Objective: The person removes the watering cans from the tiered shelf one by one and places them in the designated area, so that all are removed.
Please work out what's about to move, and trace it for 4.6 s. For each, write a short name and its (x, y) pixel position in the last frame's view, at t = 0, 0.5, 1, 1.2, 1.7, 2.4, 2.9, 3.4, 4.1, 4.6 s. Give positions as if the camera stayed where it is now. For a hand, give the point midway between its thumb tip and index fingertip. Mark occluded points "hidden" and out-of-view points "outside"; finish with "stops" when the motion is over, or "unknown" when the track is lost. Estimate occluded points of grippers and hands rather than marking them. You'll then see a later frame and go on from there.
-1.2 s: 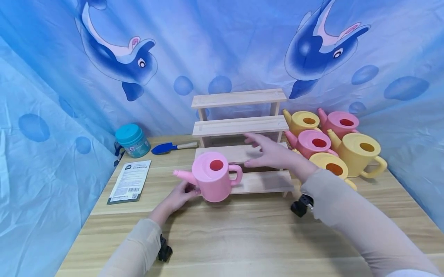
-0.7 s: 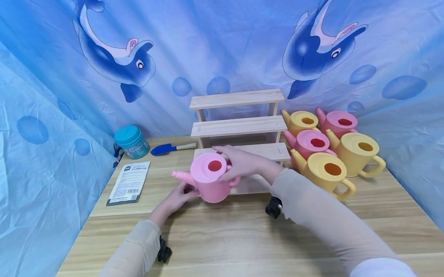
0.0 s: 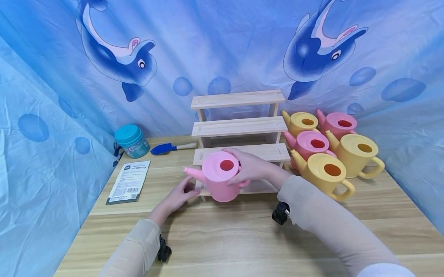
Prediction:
pink watering can: (222, 177) (237, 176) (268, 164) (281, 156) (318, 145) (376, 149) (381, 161) (386, 172) (373, 180) (371, 182)
right hand: (220, 167) (235, 164) (269, 149) (284, 141) (325, 130) (392, 132) unknown

